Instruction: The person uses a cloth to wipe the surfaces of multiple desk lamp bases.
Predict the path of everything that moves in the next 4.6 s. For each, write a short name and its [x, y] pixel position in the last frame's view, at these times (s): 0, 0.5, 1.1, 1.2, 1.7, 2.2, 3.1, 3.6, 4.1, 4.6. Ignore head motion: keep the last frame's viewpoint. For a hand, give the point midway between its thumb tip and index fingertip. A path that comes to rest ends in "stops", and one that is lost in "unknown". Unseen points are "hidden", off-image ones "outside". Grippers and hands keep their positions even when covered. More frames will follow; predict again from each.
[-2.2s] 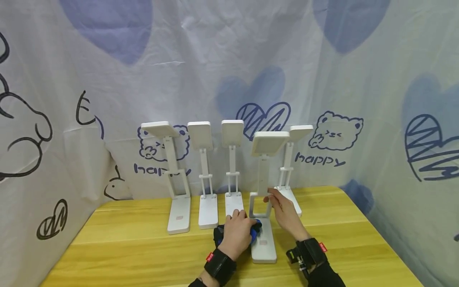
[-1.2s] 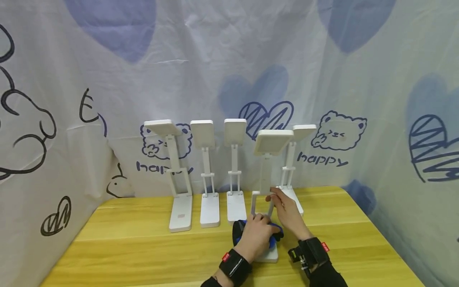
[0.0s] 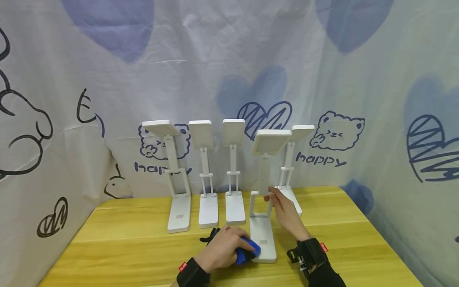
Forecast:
blue and black cloth: [242, 249] [228, 247] [224, 245] stops
large white folding desk lamp: [263, 191] [263, 190] [263, 190] [263, 190] [263, 189] [263, 183] [261, 169] stops
left hand: [242, 242] [230, 239] [227, 236] stops
right hand: [266, 189] [266, 193] [253, 226] [249, 233] [246, 249] [250, 242] [252, 221] [251, 217] [265, 191] [279, 173]

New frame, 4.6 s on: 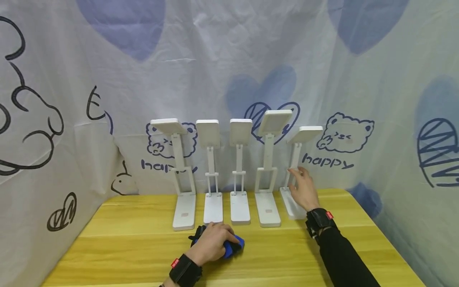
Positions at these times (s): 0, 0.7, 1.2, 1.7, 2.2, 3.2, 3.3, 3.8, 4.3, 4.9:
blue and black cloth: [227, 245] [228, 245] [228, 245] [228, 245] [229, 247] [260, 237] [265, 236] [281, 235] [284, 234] [290, 236]
small white folding desk lamp: [293, 169] [296, 175] [298, 183] [302, 193] [301, 197] stops
left hand: [230, 237] [231, 237] [230, 237] [231, 237] [232, 238] [260, 226] [263, 225] [279, 227] [287, 225] [301, 227]
right hand: [285, 174] [288, 173] [296, 181] [297, 190] [293, 194] stops

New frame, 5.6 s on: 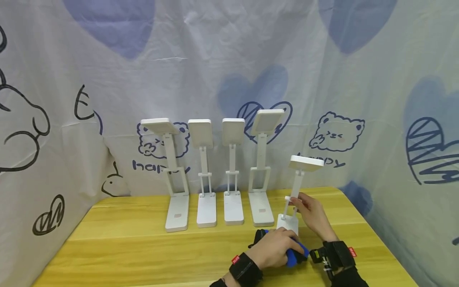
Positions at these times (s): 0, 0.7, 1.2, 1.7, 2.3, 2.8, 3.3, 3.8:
blue and black cloth: [290, 251] [277, 247] [274, 234] [275, 236] [284, 243] [278, 256] [271, 242] [278, 239]
left hand: [291, 248] [277, 240] [280, 231] [282, 230] [293, 243] [276, 252] [274, 239] [284, 236]

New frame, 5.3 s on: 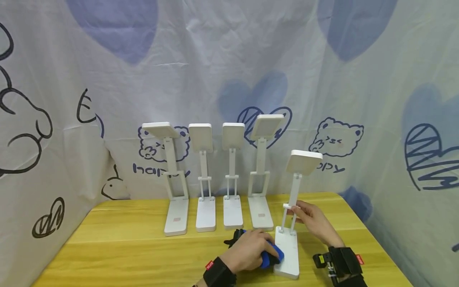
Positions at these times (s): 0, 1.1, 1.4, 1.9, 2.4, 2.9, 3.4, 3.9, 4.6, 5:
blue and black cloth: [266, 253] [279, 244] [283, 251] [282, 263] [274, 259] [271, 252] [276, 244] [284, 246] [280, 266] [263, 264]
left hand: [267, 250] [290, 243] [294, 252] [291, 269] [276, 256] [278, 247] [285, 238] [295, 243] [282, 262] [264, 257]

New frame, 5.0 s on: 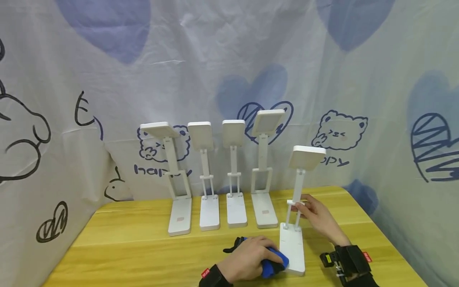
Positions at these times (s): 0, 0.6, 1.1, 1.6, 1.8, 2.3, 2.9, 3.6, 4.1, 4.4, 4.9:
blue and black cloth: [268, 261] [246, 254] [237, 251] stops
small white folding desk lamp: [296, 202] [296, 202] [296, 202] [296, 201] [297, 199] [297, 188] [293, 176] [289, 170] stops
left hand: [269, 255] [248, 248] [240, 242] stops
right hand: [289, 198] [293, 227] [276, 244] [276, 255] [279, 253] [283, 240] [281, 224] [278, 217] [278, 216] [278, 214] [274, 212]

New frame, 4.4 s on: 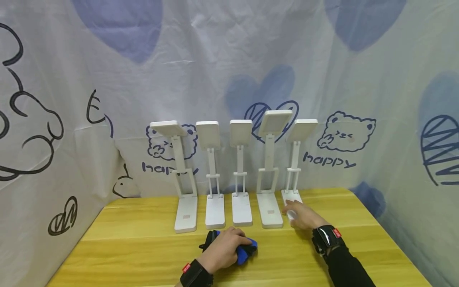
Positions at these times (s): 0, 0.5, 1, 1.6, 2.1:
blue and black cloth: [240, 250] [241, 250] [249, 250] [255, 253] [255, 259]
left hand: [243, 240] [244, 240] [250, 237] [256, 239] [255, 234]
right hand: [283, 215] [280, 213] [264, 221] [255, 240] [257, 235]

